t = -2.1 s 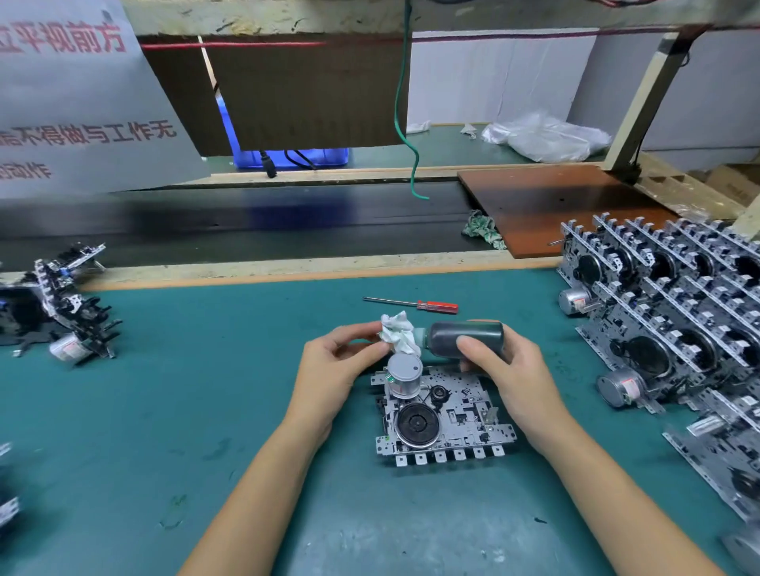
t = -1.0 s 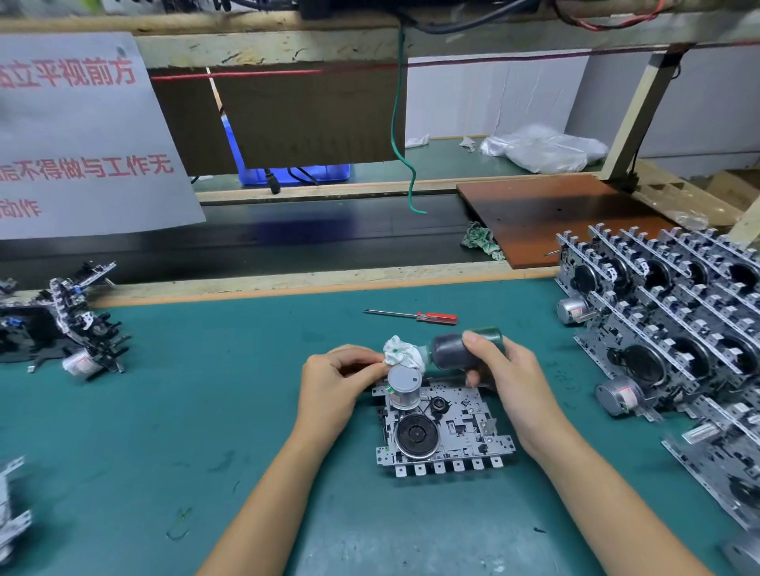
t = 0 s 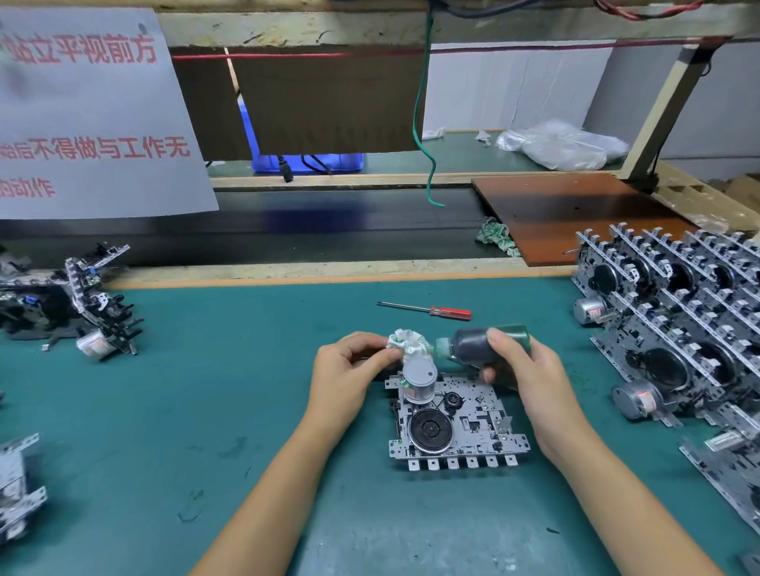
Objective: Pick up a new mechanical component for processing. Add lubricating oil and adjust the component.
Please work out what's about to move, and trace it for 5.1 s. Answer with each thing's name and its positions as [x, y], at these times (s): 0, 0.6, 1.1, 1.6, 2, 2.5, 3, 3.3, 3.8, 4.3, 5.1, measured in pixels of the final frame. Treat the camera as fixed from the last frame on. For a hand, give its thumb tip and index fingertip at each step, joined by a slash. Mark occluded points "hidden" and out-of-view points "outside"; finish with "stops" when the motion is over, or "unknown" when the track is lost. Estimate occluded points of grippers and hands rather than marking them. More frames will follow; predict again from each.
metal cassette mechanism: [455, 420] [455, 420] [455, 420] [455, 420] [455, 420] [455, 420] [458, 411] [382, 364] [385, 375] [386, 377] [436, 407]
dark oil bottle with green nozzle: [487, 346] [519, 328] [550, 390] [490, 408] [483, 409] [499, 415] [578, 423] [605, 351] [478, 350] [481, 354] [513, 319]
crumpled stained white tissue: [410, 344] [389, 324] [392, 335] [396, 338] [398, 339] [397, 340] [377, 331] stops
left hand: [396, 354]/[400, 351] [374, 338]/[378, 321] [370, 340]/[380, 322] [378, 338]/[388, 329] [377, 338]/[389, 332] [378, 332]/[391, 335] [443, 365]/[427, 351] [388, 344]/[421, 330] [361, 356]/[403, 320] [404, 376]/[435, 359] [419, 361]/[418, 344]
right hand: [488, 330]/[474, 337] [525, 324]/[507, 314] [540, 357]/[523, 368] [480, 384]/[468, 404] [467, 387]/[457, 404] [482, 393]/[479, 398] [595, 401]/[564, 381] [638, 325]/[570, 322] [475, 324]/[445, 336] [483, 334]/[458, 340] [489, 317]/[511, 288]

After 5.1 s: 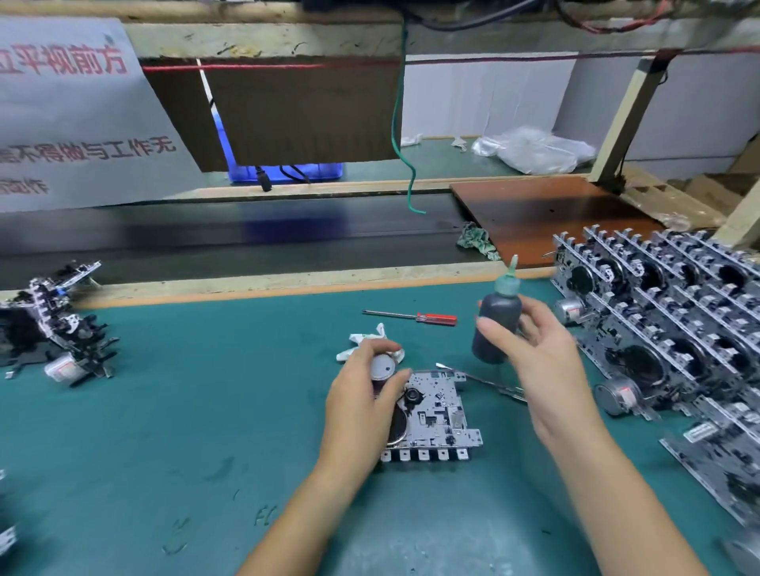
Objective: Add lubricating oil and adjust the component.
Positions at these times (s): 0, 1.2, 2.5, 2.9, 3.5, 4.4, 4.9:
metal cassette mechanism: [425, 413] [429, 400] [396, 387] [398, 386] [407, 385] [413, 392] [436, 452]
dark oil bottle with green nozzle: [498, 323] [485, 337] stops
green-handled screwdriver: [493, 385] [493, 385] [497, 429] [499, 440] [519, 446] hidden hidden
left hand: [407, 369]/[405, 353] [361, 338]/[443, 397] [355, 343]/[425, 368] [357, 341]/[426, 369] [369, 341]/[430, 369] [357, 337]/[433, 378] [379, 345]/[427, 437]
right hand: [474, 322]/[494, 293] [446, 475]/[391, 422] [437, 393]/[458, 427] [430, 403]/[454, 440] [431, 397]/[484, 435] [473, 360]/[476, 400] [468, 497]/[480, 439]

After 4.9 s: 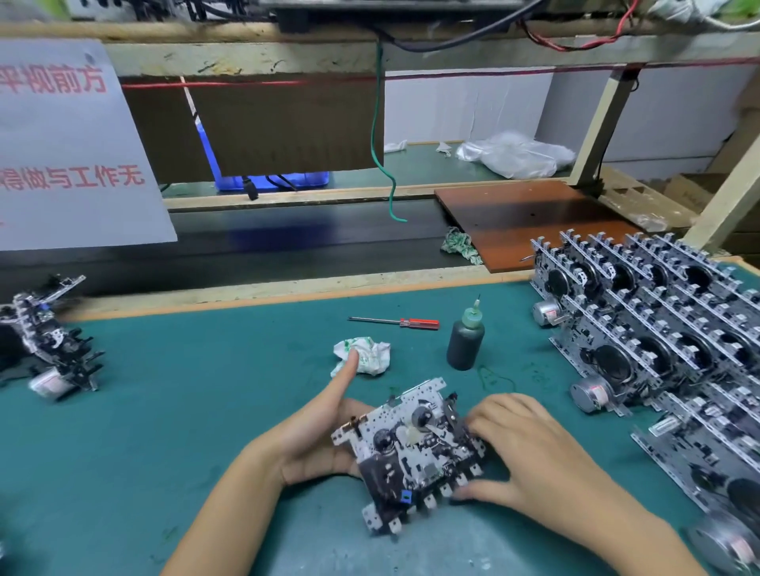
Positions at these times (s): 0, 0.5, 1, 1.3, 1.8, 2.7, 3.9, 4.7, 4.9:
metal cassette mechanism: [410, 454] [410, 434] [411, 433] [415, 437] [412, 435] [412, 436] [414, 453] [440, 451] [443, 451]
left hand: [360, 352]/[408, 439] [415, 477]/[354, 457] [413, 483]/[340, 498] [420, 516]/[350, 496] [395, 501]/[338, 498] [409, 498]/[335, 495] [345, 443]/[353, 494] [433, 421]/[450, 406] [428, 413]/[440, 416]
right hand: [447, 495]/[460, 439] [440, 474]/[482, 454] [438, 476]/[482, 459] [444, 471]/[487, 459] [444, 468]/[486, 459] [440, 476]/[481, 466] [457, 406]/[491, 471] [430, 463]/[435, 424] [432, 459]/[435, 422]

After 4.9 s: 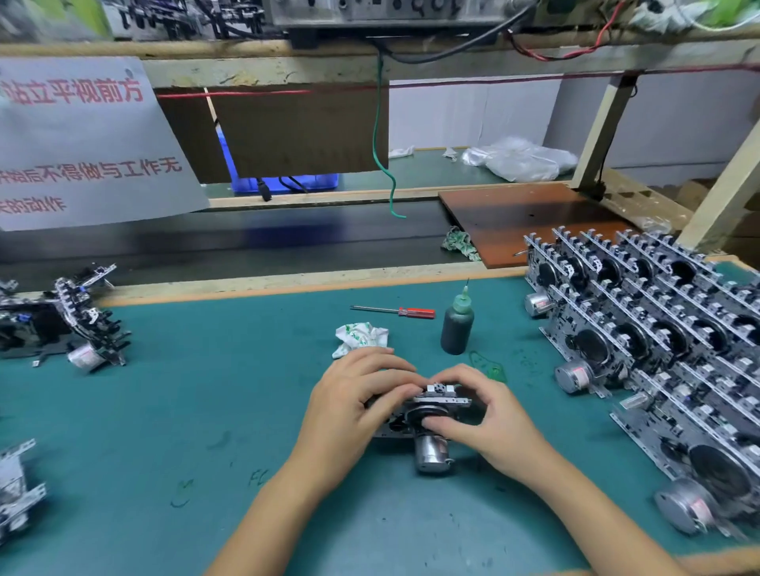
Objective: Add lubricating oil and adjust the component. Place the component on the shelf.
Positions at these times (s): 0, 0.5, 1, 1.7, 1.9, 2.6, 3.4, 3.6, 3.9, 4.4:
metal cassette mechanism: [427, 416] [423, 416] [422, 414] [427, 413] [426, 414] [421, 415] [642, 277] outside outside outside
left hand: [413, 378]/[426, 385] [408, 389]/[429, 380] [414, 385]/[433, 375] [415, 385]/[433, 374] [416, 386]/[434, 376] [419, 388]/[432, 374] [650, 224]/[646, 215] outside outside outside
right hand: [418, 424]/[422, 392] [418, 421]/[423, 394] [436, 422]/[460, 415] [418, 424]/[424, 391] [417, 425]/[420, 389] [427, 392]/[450, 376] [666, 238]/[699, 255] outside outside outside

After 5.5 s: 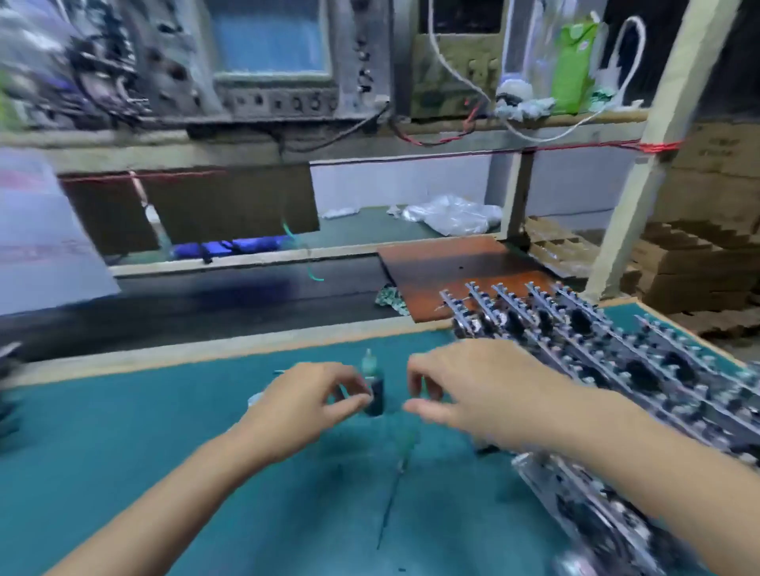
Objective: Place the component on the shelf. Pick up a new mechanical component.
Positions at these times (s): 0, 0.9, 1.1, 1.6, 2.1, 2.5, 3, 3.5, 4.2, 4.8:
metal cassette mechanism: hidden outside outside [161, 489] [257, 462] [262, 455] [265, 456] [268, 461] [248, 441] [229, 437]
left hand: [371, 398]/[371, 401] outside outside [180, 553]/[203, 448] [268, 549]/[269, 402] [273, 536]/[266, 401] [282, 523]/[275, 401] [279, 550]/[272, 402] [260, 460]/[316, 424] [207, 386]/[310, 396]
right hand: [391, 399]/[405, 388] outside outside [197, 544]/[214, 444] [298, 537]/[296, 403] [298, 533]/[295, 406] [295, 531]/[293, 409] [299, 531]/[306, 406] [281, 510]/[287, 438] [363, 456]/[361, 444]

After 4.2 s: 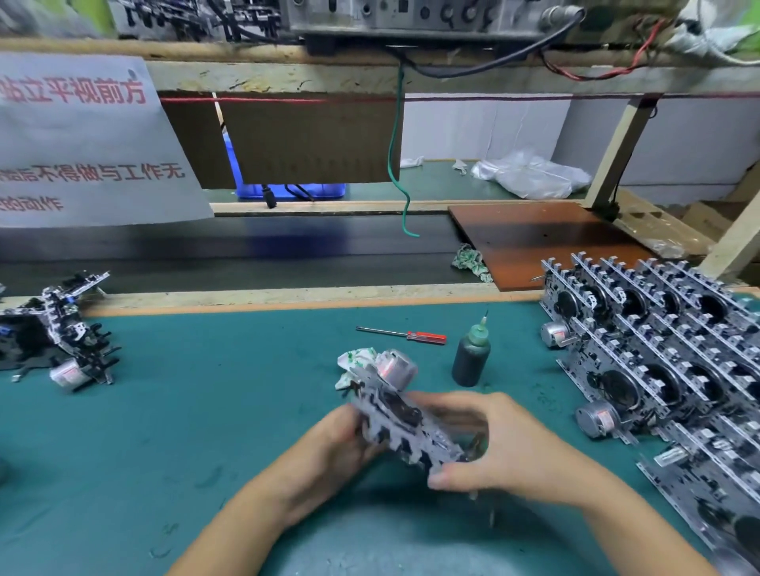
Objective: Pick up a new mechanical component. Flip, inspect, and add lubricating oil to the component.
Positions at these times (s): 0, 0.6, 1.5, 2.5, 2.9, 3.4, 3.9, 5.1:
metal cassette mechanism: [401, 416] [382, 407] [380, 416] [388, 421] [391, 424] [387, 415] [388, 415] [415, 410]
green-handled screwdriver: [493, 508] [493, 508] [460, 435] [493, 468] [494, 462] [506, 450] [500, 440] [583, 477]
left hand: [396, 432]/[422, 394] [322, 346]/[418, 365] [347, 366]/[410, 387] [349, 366]/[420, 391] [356, 367]/[417, 388] [332, 355]/[413, 396] [327, 360]/[415, 399] [416, 477]/[358, 449]
right hand: [418, 486]/[398, 406] [480, 434]/[479, 421] [415, 417]/[422, 425] [415, 417]/[461, 470] [412, 420]/[470, 456] [440, 385]/[472, 435] [441, 389]/[459, 435] [437, 446]/[464, 408]

